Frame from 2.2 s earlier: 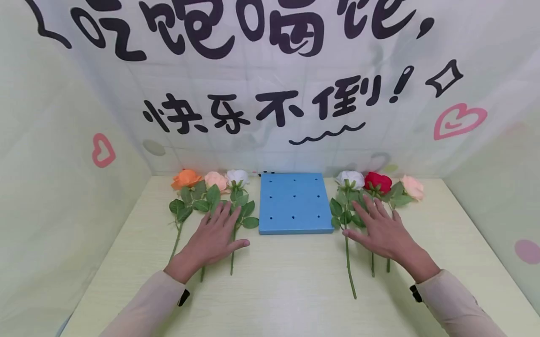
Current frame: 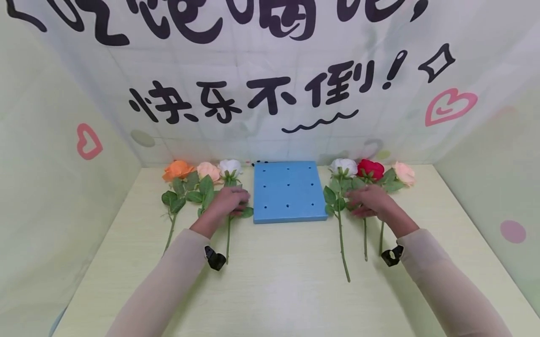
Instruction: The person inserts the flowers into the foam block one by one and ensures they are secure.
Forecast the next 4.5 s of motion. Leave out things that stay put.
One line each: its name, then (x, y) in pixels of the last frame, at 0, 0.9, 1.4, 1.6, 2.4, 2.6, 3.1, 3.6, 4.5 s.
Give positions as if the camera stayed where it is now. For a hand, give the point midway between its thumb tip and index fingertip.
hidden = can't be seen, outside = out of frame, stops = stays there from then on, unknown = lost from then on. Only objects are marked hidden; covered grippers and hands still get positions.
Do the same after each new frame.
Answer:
white rose: (339, 204) (337, 204) (335, 204) (336, 203) (346, 186) (354, 173) (366, 154) (368, 133) (356, 119)
right hand: (337, 196) (326, 203) (324, 207) (325, 208) (334, 188) (340, 179) (350, 161) (351, 142) (339, 124)

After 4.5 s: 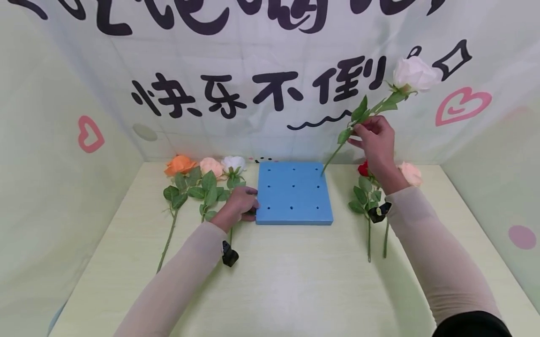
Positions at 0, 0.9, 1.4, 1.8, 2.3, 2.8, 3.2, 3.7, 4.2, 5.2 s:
white rose: (365, 117) (355, 115) (351, 118) (351, 118) (352, 119) (355, 121) stops
right hand: (347, 122) (337, 121) (333, 126) (331, 128) (334, 130) (338, 131) (341, 132) (356, 140) (364, 152) (362, 176)

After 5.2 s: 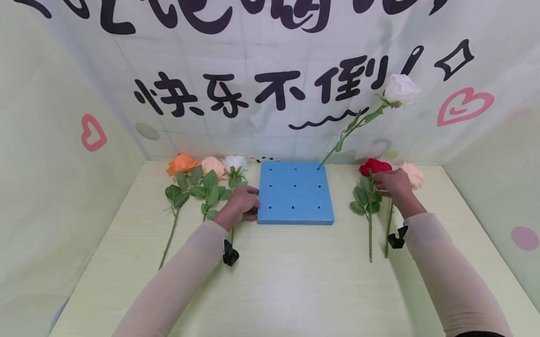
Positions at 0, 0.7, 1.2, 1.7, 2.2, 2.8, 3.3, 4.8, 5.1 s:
red rose: (371, 195) (371, 194) (370, 195) (371, 196) (374, 192) (382, 181) (386, 171) (379, 152) (374, 147)
right hand: (363, 176) (364, 183) (362, 185) (361, 188) (364, 183) (371, 169) (376, 156) (384, 130) (379, 125)

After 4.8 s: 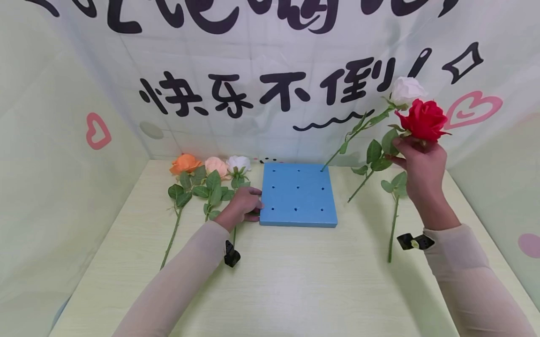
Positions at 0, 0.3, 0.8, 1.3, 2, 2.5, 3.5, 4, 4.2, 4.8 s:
red rose: (386, 155) (380, 150) (366, 148) (359, 149) (353, 151) (353, 151) (353, 151) (360, 152) (361, 152) (364, 155)
right hand: (390, 132) (385, 127) (370, 125) (359, 129) (352, 133) (352, 132) (349, 135) (360, 135) (362, 137) (368, 142)

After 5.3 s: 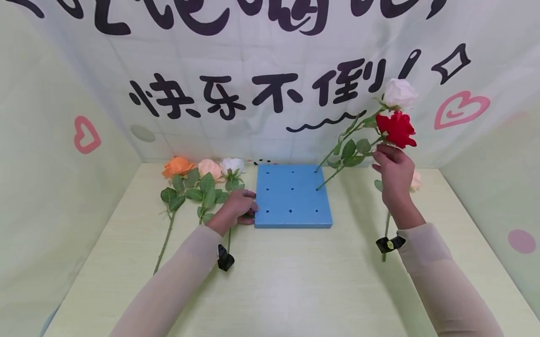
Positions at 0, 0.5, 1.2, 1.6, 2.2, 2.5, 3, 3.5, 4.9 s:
pale peach rose: (391, 201) (391, 201) (391, 201) (391, 201) (391, 201) (390, 199) (389, 200) (391, 200) (403, 185)
right hand: (365, 148) (383, 162) (387, 178) (386, 187) (383, 196) (382, 196) (382, 197) (382, 200) (391, 180)

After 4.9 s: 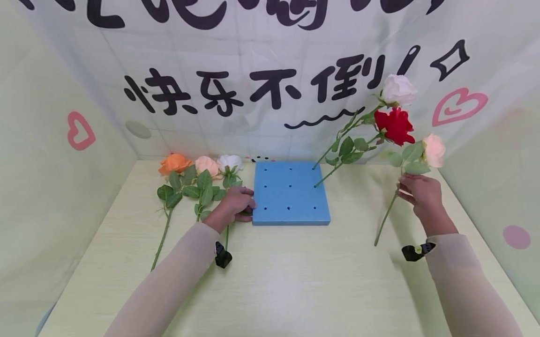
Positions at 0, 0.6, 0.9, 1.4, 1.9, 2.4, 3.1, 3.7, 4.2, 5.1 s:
pale peach rose: (402, 183) (403, 175) (404, 170) (404, 168) (409, 166) (414, 168) (395, 171) (373, 168) (363, 165) (360, 165)
right hand: (389, 177) (391, 170) (390, 166) (393, 164) (397, 165) (401, 167) (378, 173) (358, 172) (348, 170) (342, 170)

